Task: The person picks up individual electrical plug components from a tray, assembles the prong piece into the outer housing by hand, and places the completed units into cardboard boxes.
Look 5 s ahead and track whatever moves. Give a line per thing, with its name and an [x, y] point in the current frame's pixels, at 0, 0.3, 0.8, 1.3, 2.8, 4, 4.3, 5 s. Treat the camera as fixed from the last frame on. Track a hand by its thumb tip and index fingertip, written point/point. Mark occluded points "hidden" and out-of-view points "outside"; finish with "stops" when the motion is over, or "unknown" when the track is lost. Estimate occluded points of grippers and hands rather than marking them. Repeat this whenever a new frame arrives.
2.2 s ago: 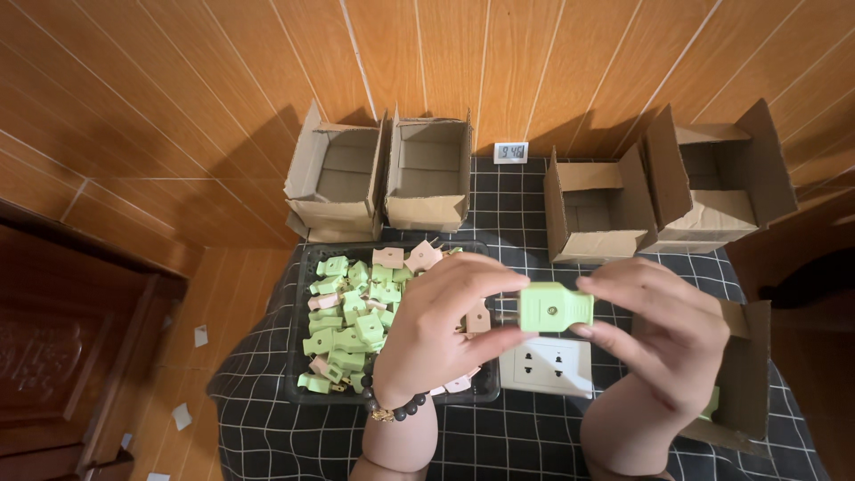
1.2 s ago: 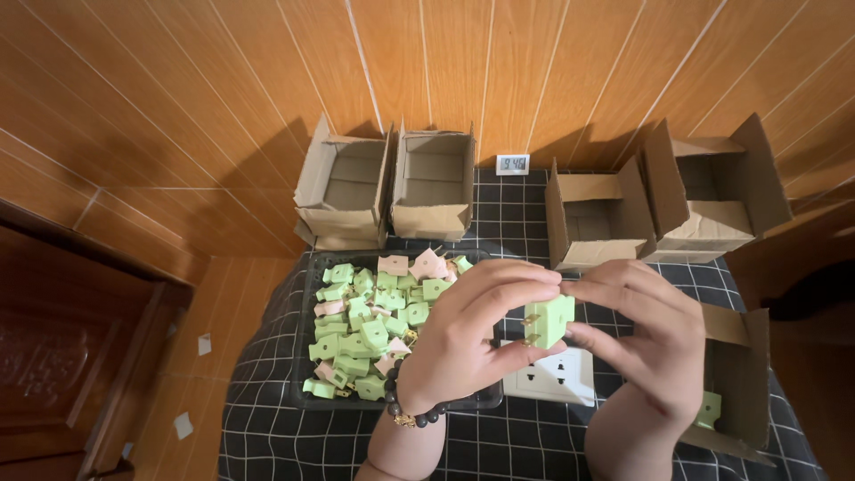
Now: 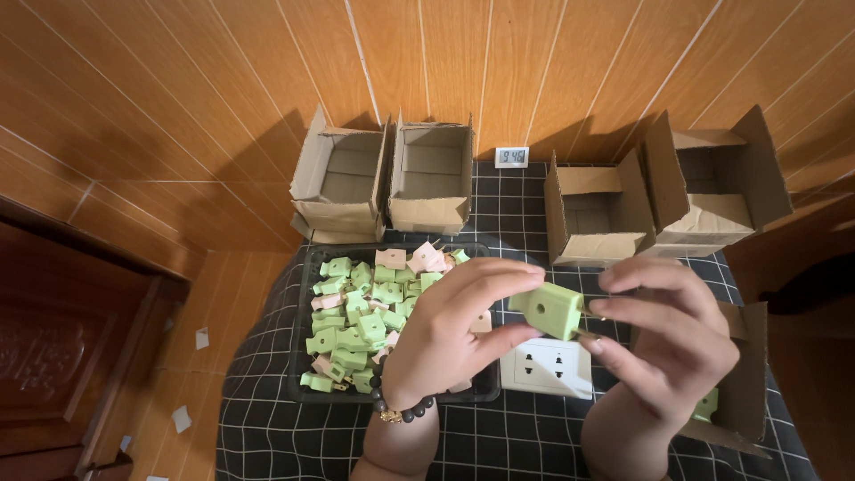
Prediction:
green two-prong plug: [549, 309] [568, 314] [568, 318] [565, 301] [556, 291] [543, 293] [549, 306] [562, 321]
left hand: [539, 327]/[538, 279] [541, 325]/[565, 282] [549, 321]/[562, 284] [543, 324]/[536, 280] [525, 302]/[529, 264] [517, 302]/[518, 253] [529, 320]/[527, 276] [538, 346]/[539, 285]
right hand: [588, 334]/[598, 304] [583, 344]/[612, 319] [587, 339]/[611, 326] [603, 317]/[628, 298] [571, 319]/[607, 272] [556, 322]/[581, 276] [556, 331]/[586, 288] [573, 360]/[593, 297]

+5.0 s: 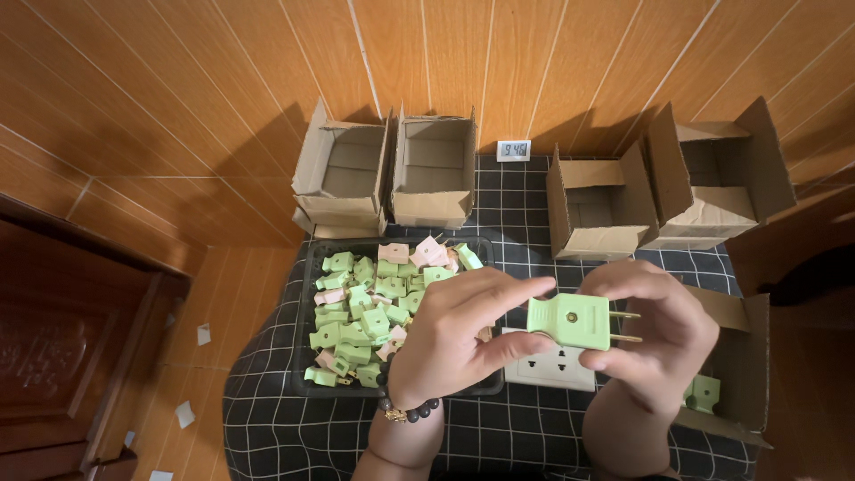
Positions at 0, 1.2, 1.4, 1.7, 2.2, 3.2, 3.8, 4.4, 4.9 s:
green two-prong plug: [570, 319] [555, 316] [558, 311] [556, 306] [540, 305] [547, 314] [567, 321] [552, 313] [549, 310]
left hand: [547, 346]/[547, 283] [535, 344]/[536, 294] [547, 341]/[546, 281] [552, 333]/[549, 275] [538, 327]/[539, 286] [535, 342]/[518, 280] [544, 353]/[533, 281] [528, 322]/[526, 277] [541, 347]/[520, 294]
right hand: [581, 358]/[600, 294] [567, 339]/[581, 283] [570, 334]/[590, 284] [567, 330]/[589, 277] [556, 315]/[567, 265] [577, 331]/[584, 292] [605, 340]/[602, 297] [584, 345]/[590, 302] [579, 315]/[574, 270]

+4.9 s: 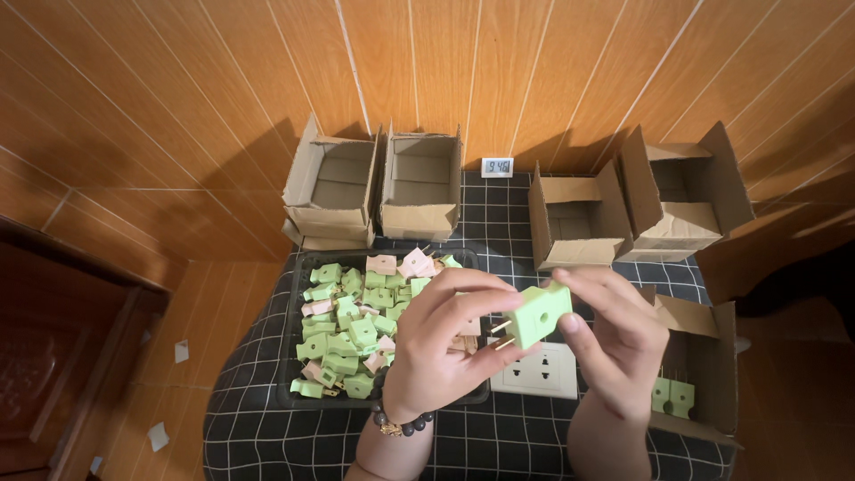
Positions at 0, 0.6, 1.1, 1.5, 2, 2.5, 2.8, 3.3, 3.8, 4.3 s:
green two-prong plug: [538, 314] [536, 301] [557, 315] [543, 305] [542, 300] [546, 308] [558, 322] [533, 344] outside [538, 348]
left hand: [532, 348]/[512, 297] [534, 320]/[520, 283] [554, 342]/[543, 291] [520, 309]/[532, 312] [530, 321]/[526, 285] [524, 329]/[522, 292] [536, 344]/[533, 290] [550, 378]/[550, 312] outside [541, 371]/[536, 337]
right hand: [566, 319]/[560, 277] [563, 318]/[567, 287] [582, 319]/[587, 302] [558, 321]/[568, 278] [557, 315]/[575, 292] [557, 321]/[574, 291] [573, 341]/[593, 312] [553, 365]/[559, 328] [531, 385]/[529, 375] [548, 395]/[543, 382]

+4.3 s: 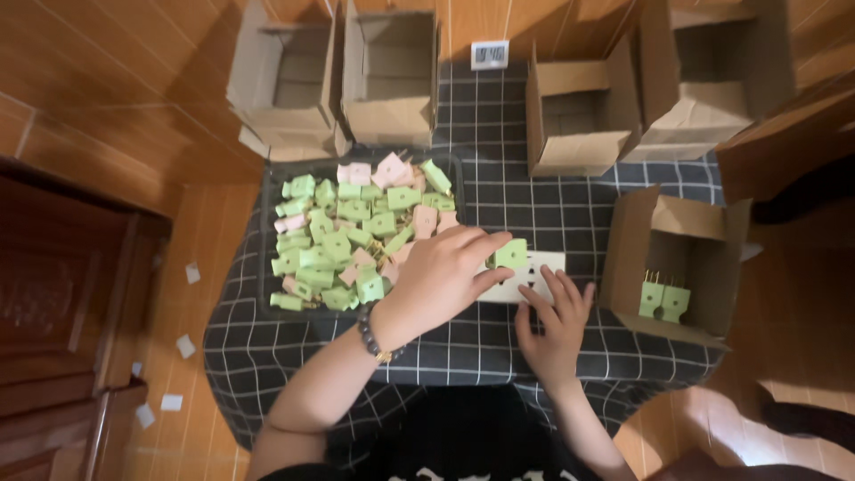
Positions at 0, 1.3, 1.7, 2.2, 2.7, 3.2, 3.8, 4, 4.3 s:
green two-prong plug: [509, 254] hidden [515, 267] hidden hidden hidden hidden [529, 277] [496, 313]
left hand: [510, 277]/[507, 242] [499, 271]/[501, 265] [504, 281]/[514, 263] [533, 286]/[535, 281] [539, 277]/[530, 285] [539, 276]/[535, 273] [536, 272]/[532, 269] [545, 295]/[530, 271] [514, 334]/[504, 292]
right hand: [526, 302]/[521, 289] [489, 327]/[502, 294] [489, 328]/[502, 293] [490, 325]/[505, 298] [487, 327]/[507, 298] [487, 337]/[512, 300] [487, 333]/[515, 292] [489, 333]/[519, 292] [506, 340]/[530, 298]

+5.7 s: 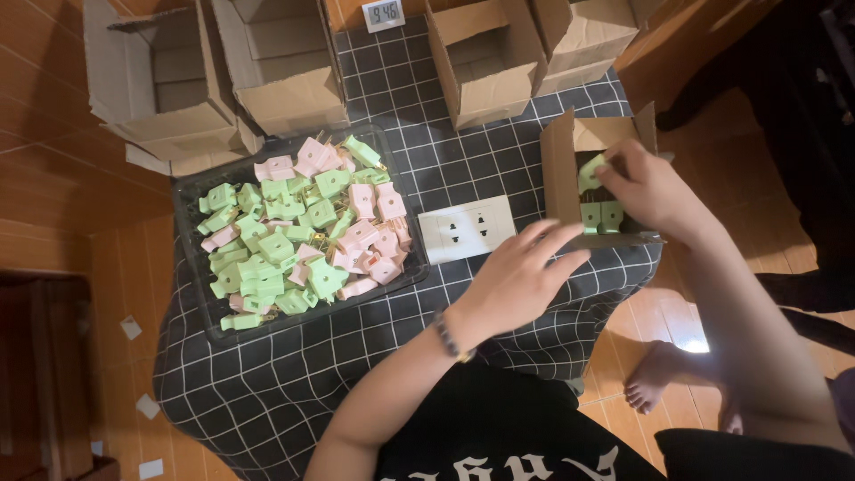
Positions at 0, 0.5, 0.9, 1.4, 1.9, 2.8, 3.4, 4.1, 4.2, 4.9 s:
green two-prong plug: [592, 172] [625, 114] [580, 109] [573, 130] [562, 152] [558, 147] [558, 150] hidden hidden hidden
green two-prong plug: [321, 212] [321, 212] [321, 212] [321, 212] [321, 212] [321, 212] [321, 212] [368, 207] [376, 206] [448, 197]
left hand: [557, 270]/[581, 254] [550, 241]/[547, 233] [526, 238]/[529, 241] [528, 241]/[526, 243] [533, 249]/[530, 240] [535, 255]/[534, 236] [493, 276]/[497, 249] [310, 222]/[315, 222] [329, 225]/[315, 206] [425, 222]/[405, 175]
right hand: [599, 168]/[608, 165] [641, 112]/[633, 113] [595, 100]/[602, 102] [587, 143]/[593, 125] [567, 178]/[565, 155] [559, 170]/[567, 161] [582, 154]/[582, 150] [529, 169]/[526, 178] [530, 168]/[530, 172] [446, 226]/[438, 139]

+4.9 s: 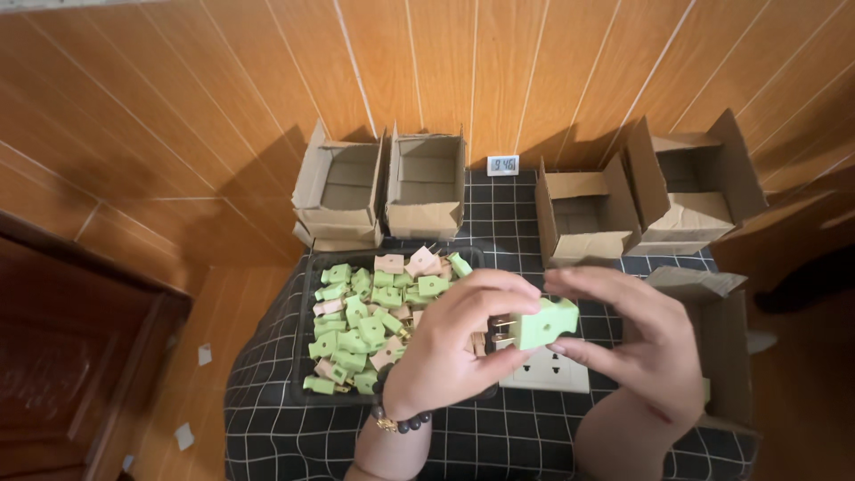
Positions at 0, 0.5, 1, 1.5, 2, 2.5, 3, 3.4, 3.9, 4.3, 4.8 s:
green two-prong plug: [545, 323] [555, 316] [551, 318] [547, 312] [543, 304] [547, 308] [540, 306] [554, 302] [541, 311] [544, 321] [545, 302]
left hand: [536, 344]/[534, 305] [538, 345]/[528, 281] [540, 311]/[535, 277] [527, 334]/[511, 276] [520, 294]/[518, 270] [519, 324]/[509, 275] [513, 289]/[517, 259] [517, 297]/[519, 259] [513, 316]/[510, 282] [524, 343]/[512, 299] [511, 303]/[518, 257]
right hand: [550, 352]/[560, 281] [570, 331]/[578, 287] [552, 337]/[562, 312] [556, 320]/[557, 287] [548, 327]/[552, 305] [558, 315]/[560, 284] [531, 324]/[542, 283] [524, 308]/[531, 259] [537, 320]/[551, 276] [551, 350]/[552, 282] [535, 327]/[558, 282]

